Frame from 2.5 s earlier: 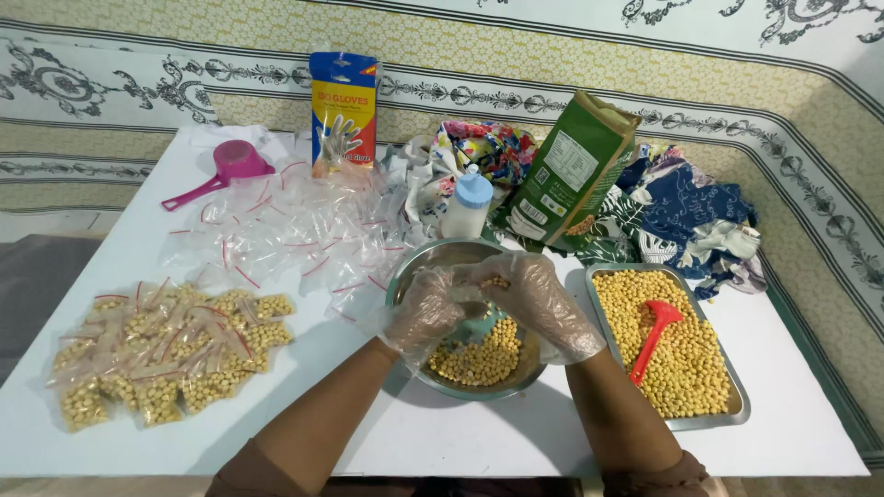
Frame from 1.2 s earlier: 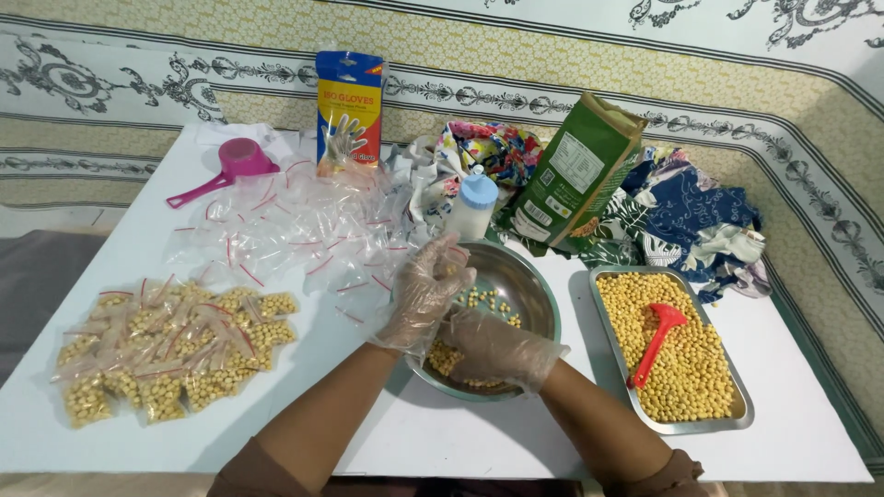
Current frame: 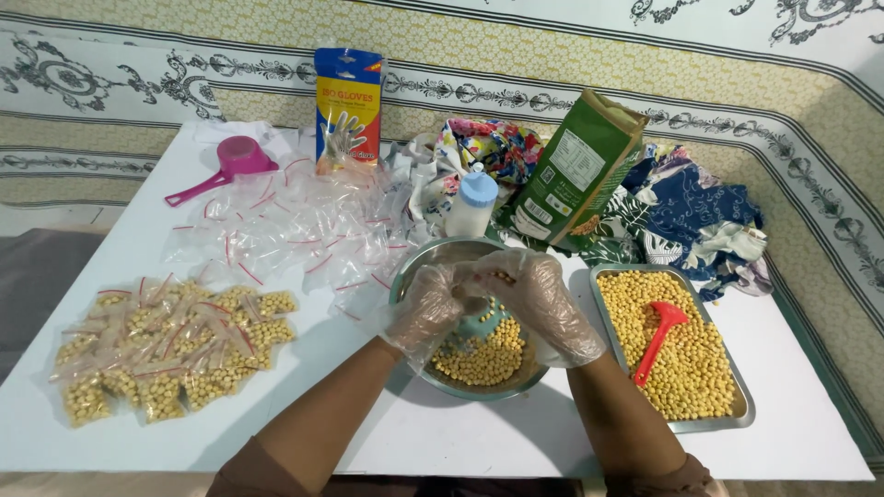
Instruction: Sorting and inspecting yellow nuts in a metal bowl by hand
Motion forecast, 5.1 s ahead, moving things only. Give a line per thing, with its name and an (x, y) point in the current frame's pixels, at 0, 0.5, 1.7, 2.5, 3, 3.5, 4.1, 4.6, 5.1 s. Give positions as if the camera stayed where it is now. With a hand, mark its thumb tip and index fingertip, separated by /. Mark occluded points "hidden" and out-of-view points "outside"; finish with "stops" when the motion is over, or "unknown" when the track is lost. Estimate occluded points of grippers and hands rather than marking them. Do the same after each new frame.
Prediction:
small clear zip bag: (468, 297) (471, 301) (450, 261) (457, 268) (469, 291) (471, 295) (471, 286) (470, 267) (449, 261)
left hand: (502, 301)/(496, 280) (497, 302)/(491, 269) (473, 265)/(453, 235) (477, 277)/(476, 244) (510, 295)/(503, 275) (503, 302)/(496, 273) (501, 294)/(492, 271) (478, 265)/(479, 254) (476, 268)/(457, 235)
right hand: (481, 280)/(471, 267) (480, 280)/(467, 264) (475, 337)/(460, 309) (487, 305)/(480, 297) (477, 286)/(469, 268) (479, 273)/(465, 256) (479, 278)/(468, 257) (490, 253)/(479, 235) (444, 376)/(443, 331)

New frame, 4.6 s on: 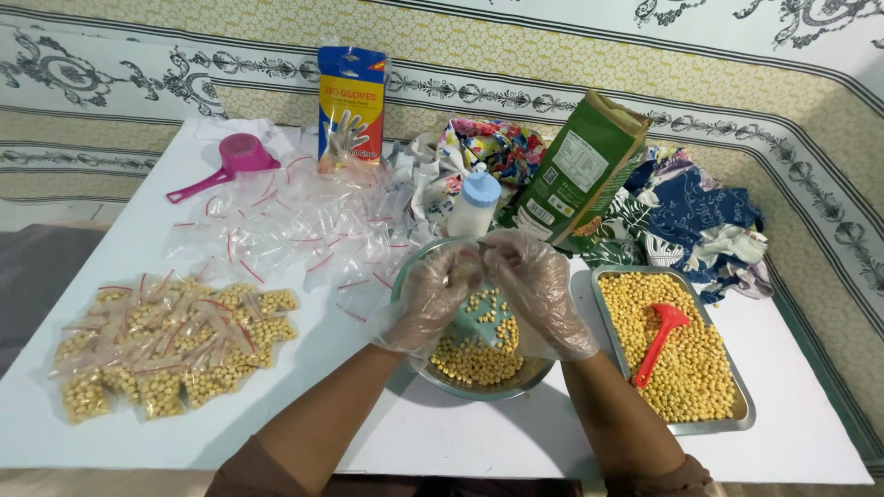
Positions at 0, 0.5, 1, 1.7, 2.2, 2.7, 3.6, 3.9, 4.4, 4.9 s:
small clear zip bag: (472, 268) (451, 262) (461, 270) (472, 295) (473, 295) (473, 294) (450, 260) (456, 267) (471, 295) (474, 294)
left hand: (480, 266)/(481, 255) (478, 269)/(459, 236) (483, 278)/(475, 264) (498, 295)/(487, 288) (498, 301)/(491, 286) (495, 294)/(488, 282) (478, 263)/(461, 246) (476, 268)/(473, 257) (502, 300)/(491, 294) (496, 306)/(491, 289)
right hand: (492, 255)/(482, 236) (445, 377)/(444, 331) (468, 333)/(468, 325) (472, 291)/(472, 272) (481, 281)/(470, 262) (490, 273)/(470, 251) (463, 368)/(463, 352) (479, 327)/(474, 325) (480, 289)/(468, 275) (495, 272)/(476, 269)

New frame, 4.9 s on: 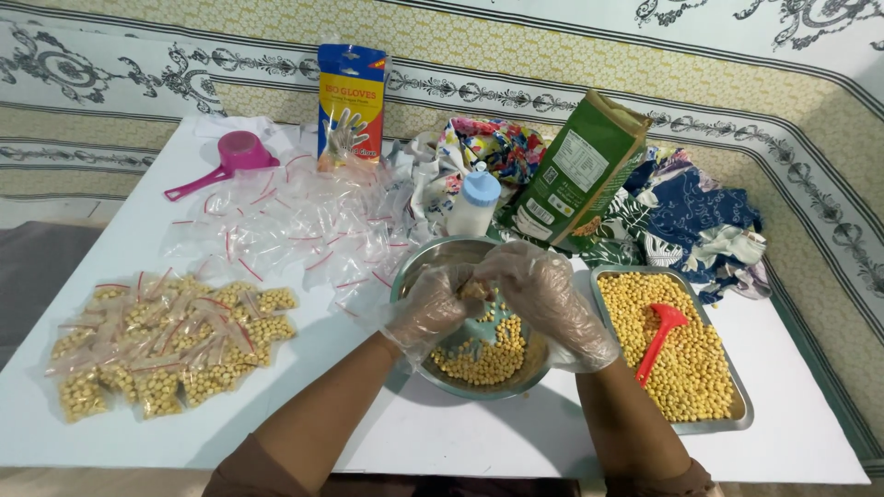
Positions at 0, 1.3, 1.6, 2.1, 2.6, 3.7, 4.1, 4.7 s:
small clear zip bag: (475, 293) (472, 281) (460, 287) (359, 309) (263, 323) (286, 320) stops
small clear zip bag: hidden hidden hidden hidden hidden (318, 282) (383, 273) (476, 283)
left hand: (497, 305)/(492, 288) (472, 269)/(476, 263) (456, 271)/(460, 273) (350, 312)/(355, 304) (247, 332)/(250, 323) (310, 313)/(298, 292) (397, 308)/(369, 253) (495, 305)/(480, 252)
right hand: (497, 272)/(478, 268) (486, 272)/(484, 266) (466, 277)/(463, 271) (359, 308)/(363, 299) (261, 332)/(275, 326) (331, 298)/(336, 291) (399, 269)/(396, 260) (481, 279)/(473, 281)

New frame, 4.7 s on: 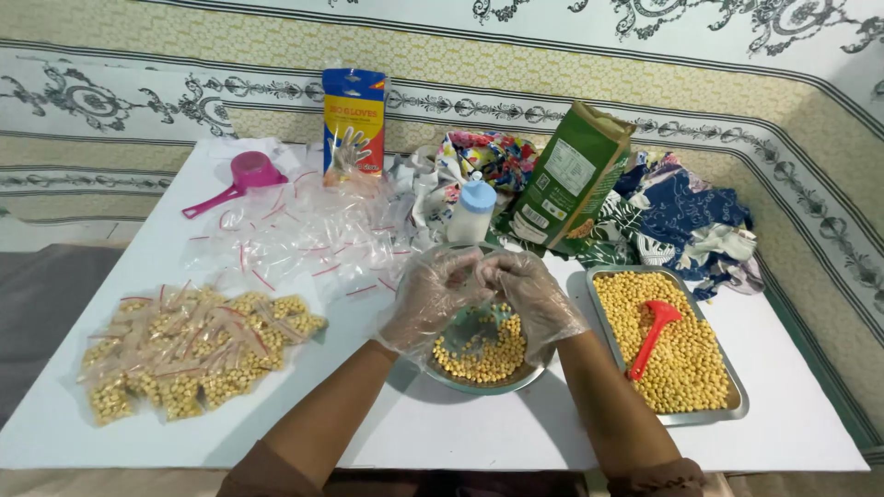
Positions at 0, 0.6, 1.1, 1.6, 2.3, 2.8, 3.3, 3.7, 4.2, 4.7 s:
small clear zip bag: (478, 277) (469, 290) (469, 286) (476, 289) (471, 282) (469, 292) (473, 284) (450, 278) (445, 279) (454, 279)
left hand: (496, 295)/(481, 248) (489, 305)/(479, 270) (482, 301)/(476, 267) (471, 303)/(468, 281) (457, 283)/(458, 265) (471, 298)/(465, 260) (483, 305)/(477, 283) (477, 288)/(462, 259) (472, 287)/(458, 253) (476, 285)/(464, 259)
right hand: (483, 274)/(475, 276) (474, 281)/(474, 274) (473, 278)/(474, 269) (478, 290)/(480, 285) (490, 286)/(490, 273) (472, 297)/(471, 274) (476, 276)/(483, 260) (475, 341)/(490, 316) (473, 366)/(455, 340) (488, 311)/(478, 301)

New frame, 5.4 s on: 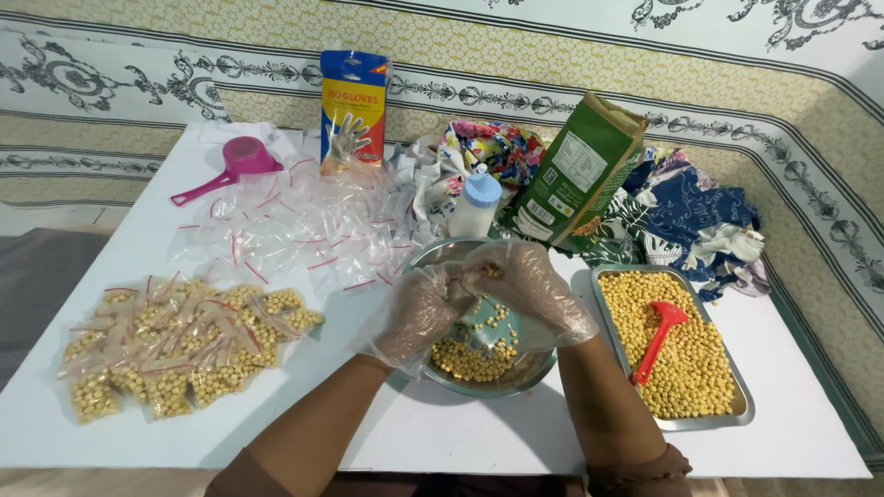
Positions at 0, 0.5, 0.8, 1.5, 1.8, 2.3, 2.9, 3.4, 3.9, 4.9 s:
small clear zip bag: (459, 289) (461, 292) (460, 283) (438, 261) (439, 267) (444, 273) (456, 292) (459, 291) (451, 273) (449, 274)
left hand: (479, 285)/(471, 266) (478, 295)/(474, 281) (481, 271)/(474, 261) (460, 269)/(445, 249) (462, 273)/(449, 252) (462, 273)/(466, 263) (468, 293)/(480, 271) (482, 303)/(475, 270) (473, 276)/(469, 266) (466, 283)/(462, 247)
right hand: (474, 284)/(465, 269) (480, 273)/(460, 257) (471, 262)/(465, 244) (450, 378)/(442, 345) (452, 365)/(440, 357) (481, 295)/(475, 289) (474, 283)/(462, 265) (480, 275)/(451, 259) (490, 300)/(480, 285) (472, 355)/(468, 348)

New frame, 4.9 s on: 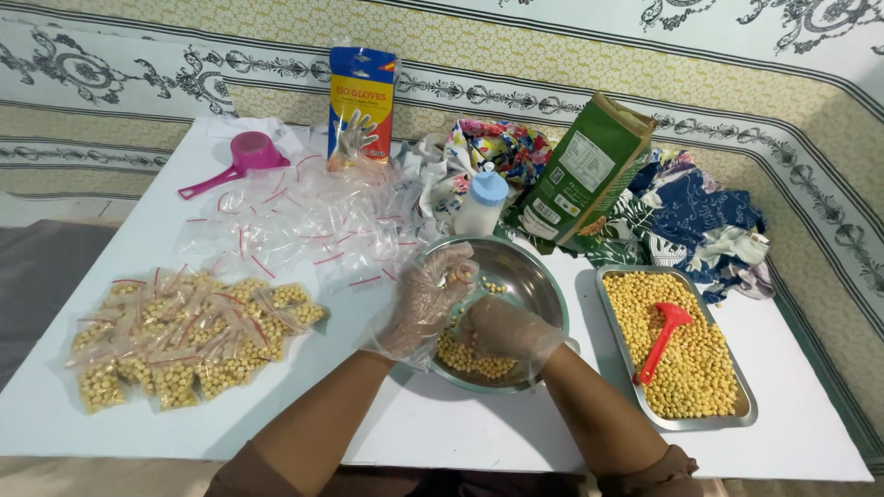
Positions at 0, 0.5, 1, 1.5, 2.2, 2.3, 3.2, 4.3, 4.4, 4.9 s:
small clear zip bag: (456, 272) (461, 274) (465, 287) (469, 289) (469, 280) (468, 282) (456, 264) (454, 266) (456, 268) (464, 281)
left hand: (472, 281)/(469, 245) (483, 283)/(483, 258) (492, 281)/(491, 273) (494, 287)/(488, 259) (496, 280)/(486, 261) (501, 284)/(485, 266) (477, 263)/(464, 255) (479, 261)/(466, 251) (482, 266)/(470, 252) (494, 279)/(485, 272)
right hand: (477, 354)/(473, 347) (494, 281)/(487, 268) (472, 284)/(467, 266) (482, 276)/(466, 256) (471, 266)/(473, 253) (474, 275)/(467, 259) (470, 295)/(472, 282) (483, 339)/(473, 337) (487, 312)/(482, 308) (477, 273)/(473, 260)

